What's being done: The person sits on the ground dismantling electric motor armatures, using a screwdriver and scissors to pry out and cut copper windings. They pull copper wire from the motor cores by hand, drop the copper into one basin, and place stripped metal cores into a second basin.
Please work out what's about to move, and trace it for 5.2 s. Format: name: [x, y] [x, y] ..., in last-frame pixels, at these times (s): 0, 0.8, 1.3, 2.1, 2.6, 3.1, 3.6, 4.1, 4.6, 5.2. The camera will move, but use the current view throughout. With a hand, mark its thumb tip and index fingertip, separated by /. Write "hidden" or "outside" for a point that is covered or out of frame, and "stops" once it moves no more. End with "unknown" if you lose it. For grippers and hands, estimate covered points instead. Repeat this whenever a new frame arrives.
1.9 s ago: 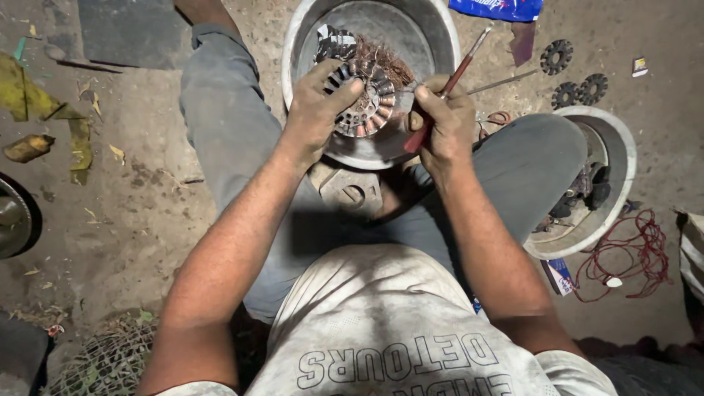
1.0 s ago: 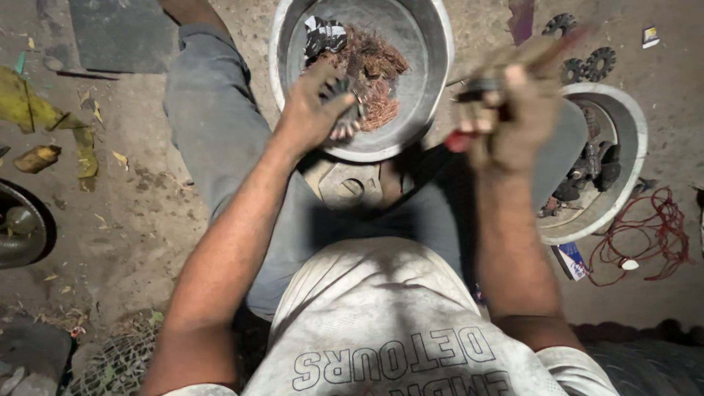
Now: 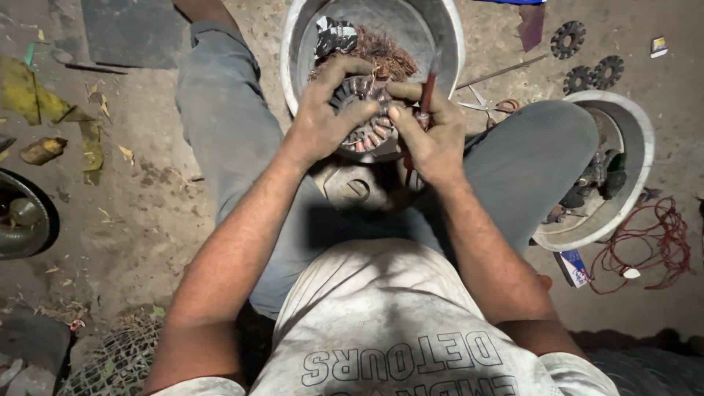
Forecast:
round motor stator with copper windings: [363, 113] [374, 106] [372, 97] [383, 98] [384, 104] [386, 104] [379, 93] [373, 86] [370, 90] [365, 86]
red-handled screwdriver: [425, 108] [441, 100] [431, 90] [444, 92] [422, 83] [447, 97] [449, 101] [443, 106] [444, 104] [425, 109]
left hand: [377, 108]/[367, 71] [384, 114]/[389, 81] [381, 100]/[379, 79] [373, 112]/[381, 72] [372, 109]/[390, 75] [398, 130]/[374, 60] [364, 79]/[387, 67] [367, 79]/[366, 52] [371, 85]/[369, 57] [373, 91]/[363, 55]
right hand: [394, 111]/[394, 88] [405, 108]/[411, 82] [396, 106]/[399, 88] [415, 97]/[419, 79] [401, 91]/[404, 88] [418, 104]/[422, 102] [420, 112]/[425, 107] [416, 107]/[419, 98] [418, 103]/[419, 106] [400, 108]/[407, 105]

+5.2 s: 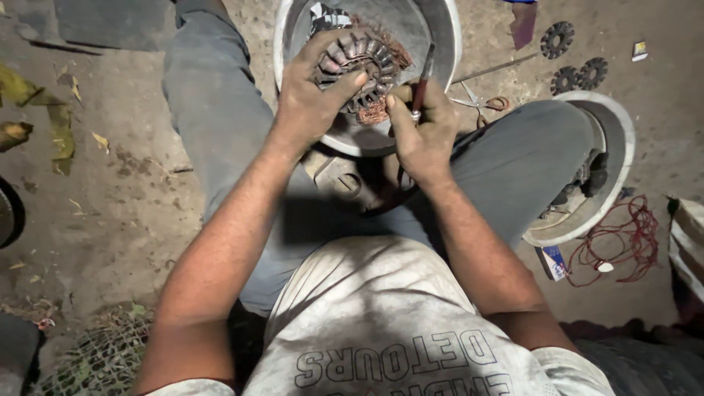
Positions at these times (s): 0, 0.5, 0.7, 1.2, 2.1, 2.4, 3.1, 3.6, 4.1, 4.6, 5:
round motor stator with copper windings: [356, 73] [275, 70] [272, 82] [298, 78] [328, 73] [328, 77] [334, 76] [338, 72] [329, 73] [258, 95] [248, 126]
red-handled screwdriver: [419, 99] [386, 110] [356, 107] [360, 100] [387, 97] [381, 100] [392, 107] [393, 108] [490, 119] hidden hidden
left hand: [365, 79]/[355, 38] [197, 17]/[264, 45] [207, 30]/[289, 73] [246, 31]/[295, 41] [286, 22]/[317, 35] [284, 28]/[317, 21] [295, 36]/[317, 29] [308, 30]/[316, 24] [290, 35]/[313, 48] [242, 75]/[254, 91] [234, 109]/[245, 99]
right hand: [393, 98]/[400, 95] [357, 116]/[358, 101] [326, 118]/[324, 98] [333, 100]/[328, 104] [361, 90]/[361, 91] [361, 93]/[358, 91] [367, 106]/[364, 94] [373, 105]/[373, 88] [484, 88]/[486, 76] [433, 172]/[436, 178] [417, 172]/[423, 175]

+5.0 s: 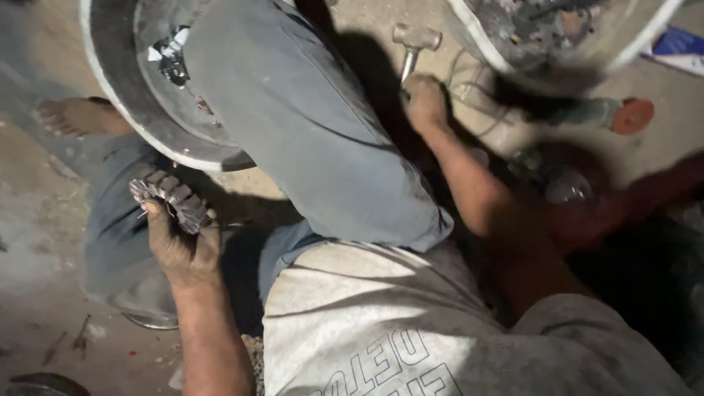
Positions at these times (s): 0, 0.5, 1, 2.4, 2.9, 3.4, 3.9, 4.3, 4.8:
round motor stator with copper windings: [172, 200] [164, 280] [183, 241] [187, 194] [195, 183] [189, 189] [189, 186] [191, 184] [203, 176]
orange-handled scissors: hidden hidden hidden outside [370, 18] [289, 90] [319, 92] [315, 91] [302, 87]
left hand: [143, 202]/[153, 183] [119, 308]/[144, 253] [144, 262]/[165, 226] [176, 197]/[160, 167] [183, 185]/[171, 153] [171, 191]/[169, 159] [175, 189]/[166, 158] [177, 187]/[166, 156] [172, 186]/[178, 149]
right hand: [396, 80]/[409, 76] [413, 57]/[431, 45] [422, 41]/[439, 22] outside [289, 86]/[292, 69] [213, 155]/[207, 141] [237, 156]/[229, 147] [235, 156]/[233, 148] [225, 154]/[240, 146]

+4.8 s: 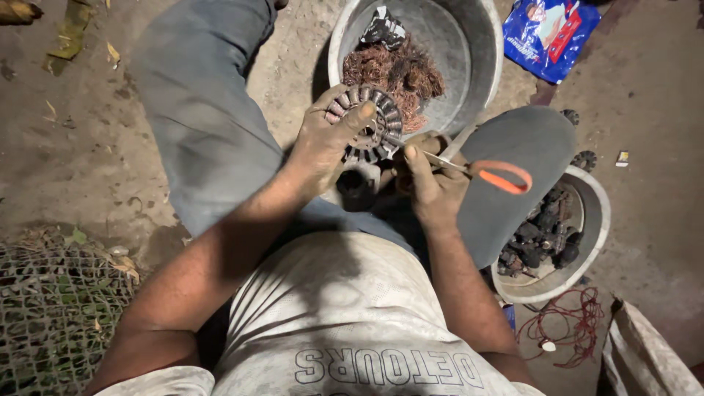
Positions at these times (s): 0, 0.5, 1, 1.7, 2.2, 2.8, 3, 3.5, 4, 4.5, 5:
round motor stator with copper windings: [364, 124] [366, 118] [363, 119] [339, 111] [353, 127] [351, 120] [352, 119] [364, 115] [376, 114] [335, 98] [358, 114]
orange-handled scissors: [456, 166] [437, 157] [417, 179] [439, 153] [414, 145] [433, 150] [430, 149] [431, 150] [429, 159] [440, 146] [425, 140]
left hand: [364, 109]/[360, 88] [383, 105]/[377, 91] [368, 103]/[371, 106] [342, 91]/[337, 80] [365, 109]/[364, 104] [361, 100]/[360, 98] [364, 100]/[363, 93] [372, 125]/[372, 99] [367, 118]/[372, 101] [341, 97]/[342, 82] [366, 122]/[347, 109]
right hand: [415, 143]/[414, 148] [420, 143]/[407, 152] [394, 142]/[397, 148] [411, 136]/[404, 144] [388, 144]/[390, 152] [408, 142]/[407, 155] [406, 138]/[400, 151] [406, 133]/[396, 151] [396, 131]/[394, 150] [419, 126]/[403, 122] [381, 116]/[389, 115]

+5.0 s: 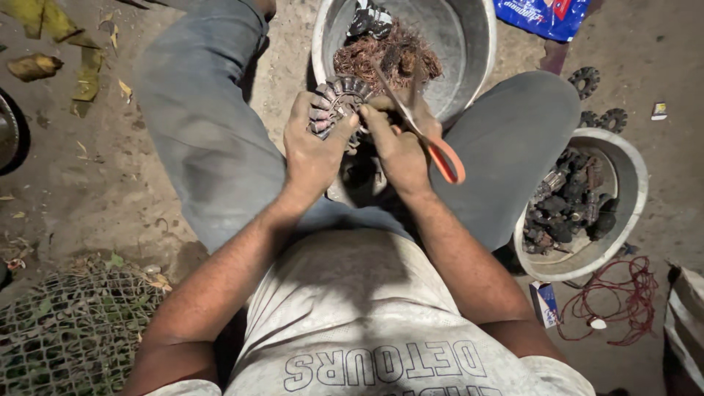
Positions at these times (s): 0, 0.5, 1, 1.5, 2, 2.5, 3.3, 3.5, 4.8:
round motor stator with copper windings: [343, 110] [345, 111] [348, 113] [343, 115] [344, 116] [343, 126] [301, 97] [301, 97] outside
orange-handled scissors: [416, 125] [409, 124] [412, 121] [404, 136] [427, 124] [438, 120] [580, 211] hidden hidden
left hand: [353, 117]/[332, 107] [355, 118]/[334, 111] [355, 120]/[335, 115] [347, 113]/[337, 104] [346, 113]/[335, 93] [343, 125]/[344, 104] [302, 91]/[299, 74] [302, 96]/[292, 77] outside
right hand: [367, 109]/[376, 105] [370, 113]/[380, 111] [379, 115]/[387, 102] [378, 119]/[391, 114] [384, 122]/[386, 120] [405, 113]/[397, 109] [582, 151]/[572, 153] [446, 182]/[450, 177] outside

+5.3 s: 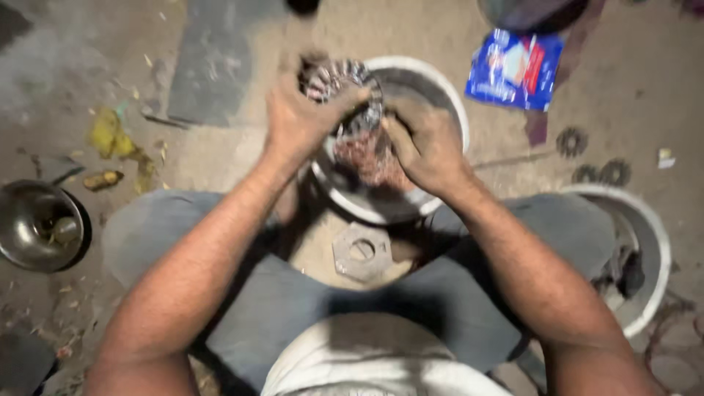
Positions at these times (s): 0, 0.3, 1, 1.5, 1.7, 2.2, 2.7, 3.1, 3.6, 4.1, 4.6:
round motor stator with copper windings: [343, 97] [354, 133] [334, 105] [299, 86] [322, 98] [338, 116] [328, 94] [317, 84] [331, 102] [328, 101] [317, 86]
left hand: [363, 92]/[323, 58] [343, 88]/[355, 109] [298, 34]/[304, 89] [264, 4]/[271, 67] [300, 24]/[297, 76] [332, 40]/[331, 68] [301, 19]/[302, 74] [283, 12]/[292, 61] [317, 32]/[315, 56] [309, 24]/[306, 74] [290, 10]/[289, 71]
right hand: [388, 123]/[383, 105] [384, 137]/[372, 126] [411, 141]/[402, 134] [430, 107]/[426, 101] [421, 133]/[422, 102] [378, 133]/[374, 126] [386, 116]/[386, 121] [399, 118]/[399, 117] [375, 139]/[372, 129] [393, 150]/[387, 143] [412, 146]/[409, 137]

